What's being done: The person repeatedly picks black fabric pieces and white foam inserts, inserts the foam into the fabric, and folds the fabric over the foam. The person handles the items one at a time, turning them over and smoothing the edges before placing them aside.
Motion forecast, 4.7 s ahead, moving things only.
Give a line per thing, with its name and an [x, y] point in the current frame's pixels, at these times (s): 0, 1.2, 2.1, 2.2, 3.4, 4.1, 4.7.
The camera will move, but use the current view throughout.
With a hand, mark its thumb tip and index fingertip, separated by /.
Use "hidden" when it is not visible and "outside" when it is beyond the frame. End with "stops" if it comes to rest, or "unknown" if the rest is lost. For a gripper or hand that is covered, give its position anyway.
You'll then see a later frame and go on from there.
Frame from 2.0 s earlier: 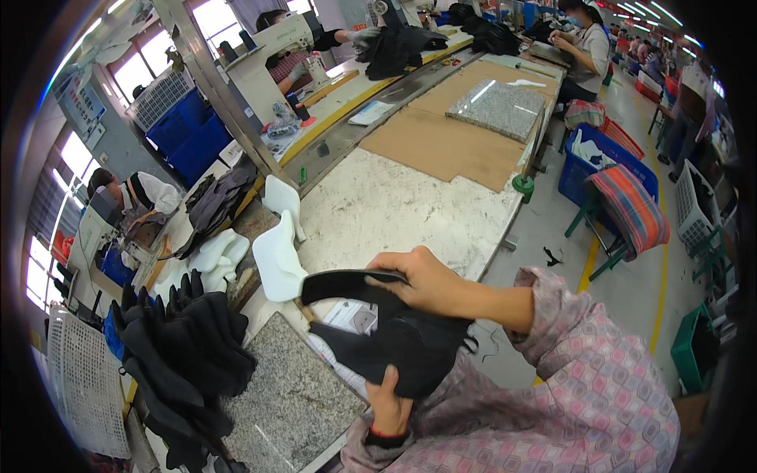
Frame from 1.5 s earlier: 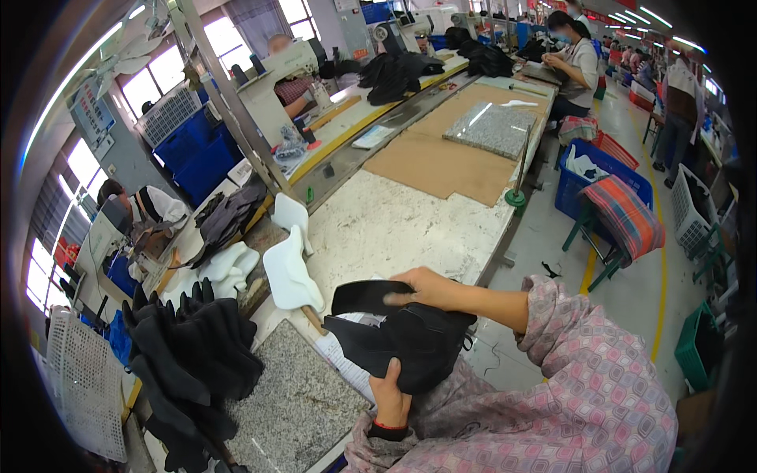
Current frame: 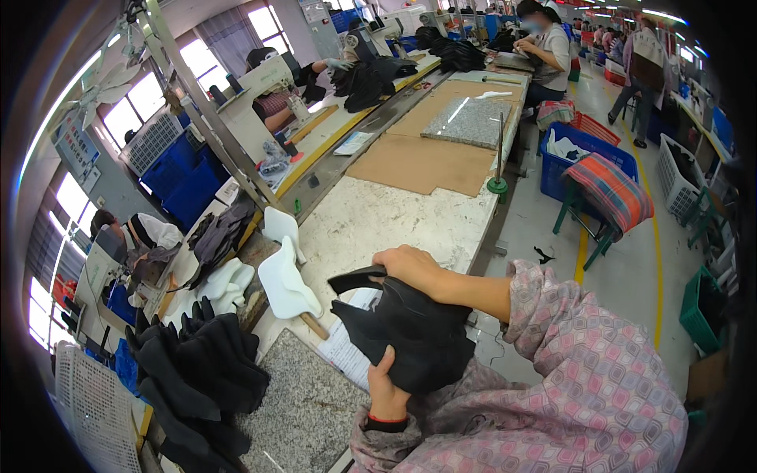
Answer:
black fabric shoe upper: [408, 328] [409, 335] [372, 313] [377, 316] [382, 286] [412, 305] [405, 304]
left hand: [390, 346]/[394, 330] [369, 353]/[387, 337] [326, 355]/[333, 333] [338, 367]/[346, 343] [337, 351]/[334, 316] [372, 341]/[364, 316] [381, 342]/[373, 317]
right hand: [373, 278]/[379, 271] [367, 269]/[370, 276] [370, 232]/[373, 228] [381, 254]/[380, 255] [407, 217]/[379, 224] [396, 266]/[394, 279] [388, 269]/[387, 275]

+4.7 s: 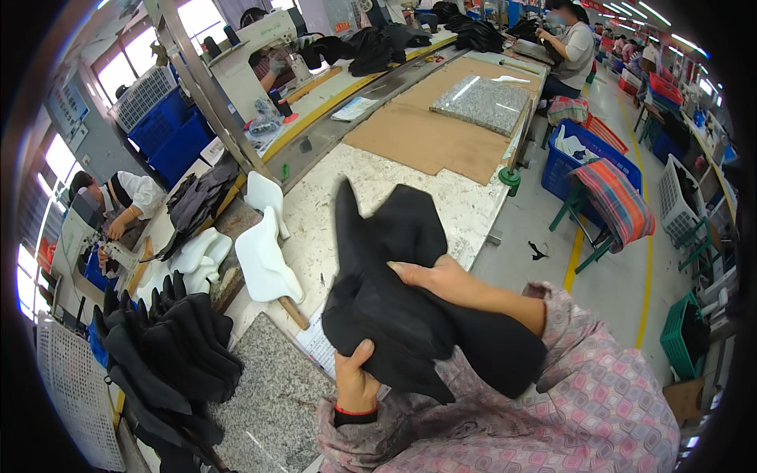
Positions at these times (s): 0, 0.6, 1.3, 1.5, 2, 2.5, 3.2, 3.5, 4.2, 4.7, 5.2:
black fabric shoe upper: [402, 305] [400, 307] [390, 305] [387, 307] [385, 291] [390, 301] [453, 314] [411, 323] [408, 330] [405, 322] [431, 336]
left hand: [370, 345]/[361, 312] [364, 328]/[358, 305] [359, 330]/[368, 313] [358, 329]/[364, 312] [370, 336]/[350, 306] [373, 343]/[355, 316] [436, 300]/[409, 260] [412, 321]/[389, 290] [415, 320]/[387, 298] [438, 303]/[413, 283] [438, 300]/[412, 280]
right hand: [388, 265]/[385, 270] [375, 256]/[383, 273] [355, 252]/[354, 259] [355, 249]/[357, 263] [379, 252]/[370, 252] [386, 254]/[370, 252] [510, 183]/[501, 173] [445, 291]/[448, 284] [423, 287]/[420, 279] [435, 276]/[432, 268] [441, 305]/[449, 286]

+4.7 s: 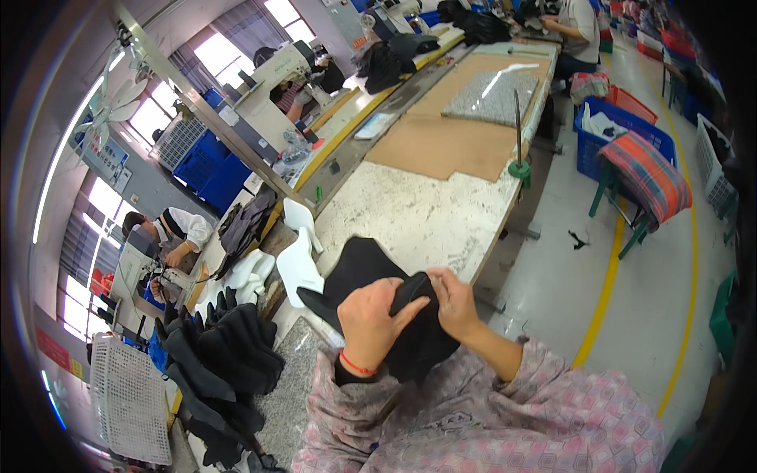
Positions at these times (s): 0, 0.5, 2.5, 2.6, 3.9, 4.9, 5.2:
black fabric shoe upper: [400, 317] [417, 328] [428, 329] [427, 327] [419, 337] stops
left hand: [425, 299]/[398, 282] [423, 296]/[399, 280] [410, 322]/[388, 289] [408, 320]/[385, 289] [402, 317]/[384, 293] [395, 321]/[379, 291] [400, 313]/[390, 286]
right hand: [431, 276]/[428, 269] [427, 301]/[432, 283] [386, 284]/[392, 286] [383, 281]/[389, 282] [380, 274]/[382, 273] [407, 306]/[394, 286] [412, 302]/[401, 280]

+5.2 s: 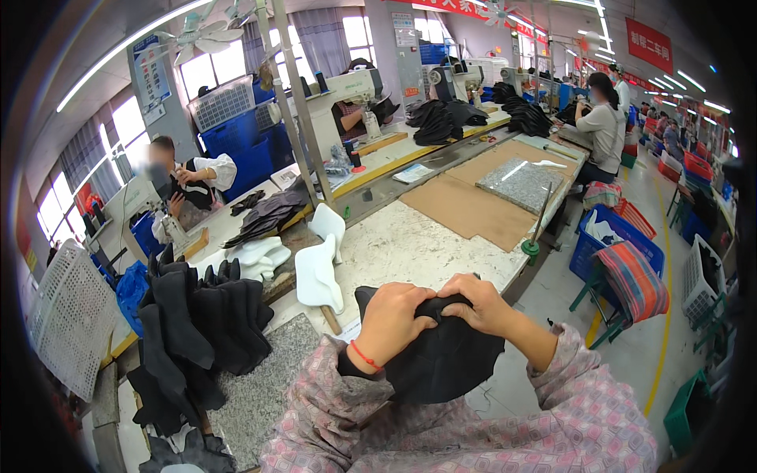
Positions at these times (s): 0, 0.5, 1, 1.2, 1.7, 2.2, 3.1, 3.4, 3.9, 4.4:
black fabric shoe upper: [438, 349] [429, 345] [415, 341] [414, 345] [441, 349] [435, 354] [419, 467] [412, 452] [400, 430] [262, 378]
left hand: [430, 323]/[430, 297] [406, 309]/[397, 277] [390, 338]/[376, 308] [384, 343]/[380, 323] [418, 330]/[422, 296] [379, 344]/[374, 305] [380, 453]/[381, 418] [357, 454]/[364, 434] [354, 459]/[347, 440] [251, 433]/[233, 404]
right hand: [443, 316]/[442, 294] [449, 316]/[442, 295] [454, 321]/[445, 300] [451, 323]/[440, 303] [431, 331]/[422, 311] [397, 331]/[405, 311] [407, 452]/[395, 432] [397, 424]/[378, 405] [359, 405]/[342, 387] [309, 370]/[297, 366]

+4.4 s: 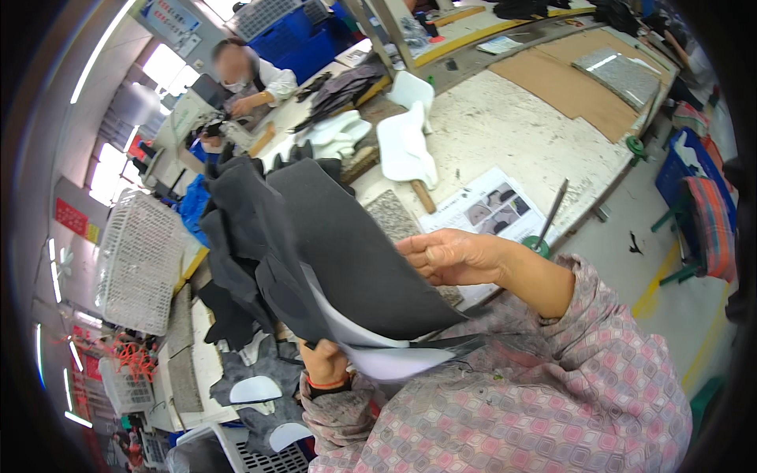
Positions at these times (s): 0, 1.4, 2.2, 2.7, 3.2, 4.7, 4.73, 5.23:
black fabric shoe upper: [343, 272] [275, 285] [411, 339] [394, 340] [401, 335] [401, 320] [402, 320] [411, 339]
left hand: [328, 341]/[308, 307] [340, 319]/[324, 300] [379, 326]/[367, 311] [379, 328]/[369, 309] [389, 328]/[378, 311] [385, 302]/[381, 291] [385, 301]/[381, 292] [377, 291]/[374, 285]
right hand: [406, 261]/[387, 255] [403, 281]/[384, 276] [409, 263]/[389, 241] [397, 297]/[394, 282] [403, 292]/[407, 282] [405, 266]/[417, 262] [405, 266]/[418, 262] [403, 261]/[415, 256]

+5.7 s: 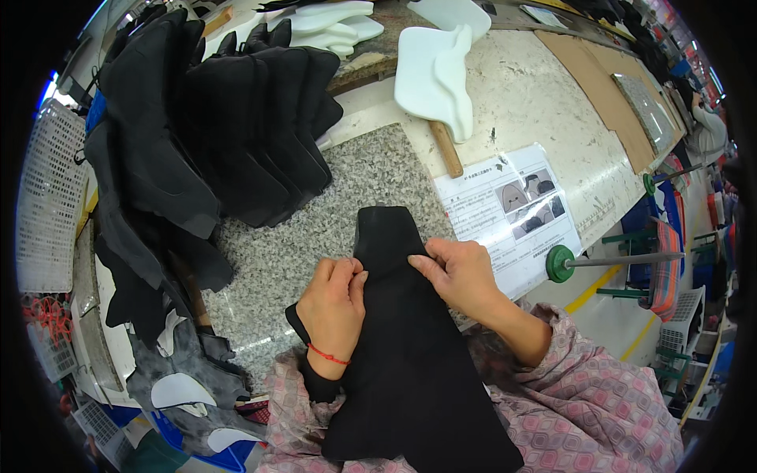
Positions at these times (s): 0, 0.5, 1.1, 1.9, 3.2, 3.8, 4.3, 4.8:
black fabric shoe upper: [405, 352] [411, 358] [419, 351] [418, 360] [417, 360] [407, 343] [434, 381] [448, 388]
left hand: [358, 274]/[356, 270] [387, 293]/[389, 279] [397, 299]/[393, 267] [350, 290]/[328, 248] [259, 316]/[264, 276] [364, 401]/[364, 409] [385, 409]/[349, 407] [388, 402]/[374, 404]
right hand: [412, 261]/[435, 265] [416, 253]/[436, 257] [435, 279]/[451, 278] [387, 296]/[395, 228] [363, 294]/[358, 232] [532, 394]/[476, 358] [441, 339]/[386, 364] [435, 389]/[427, 386]

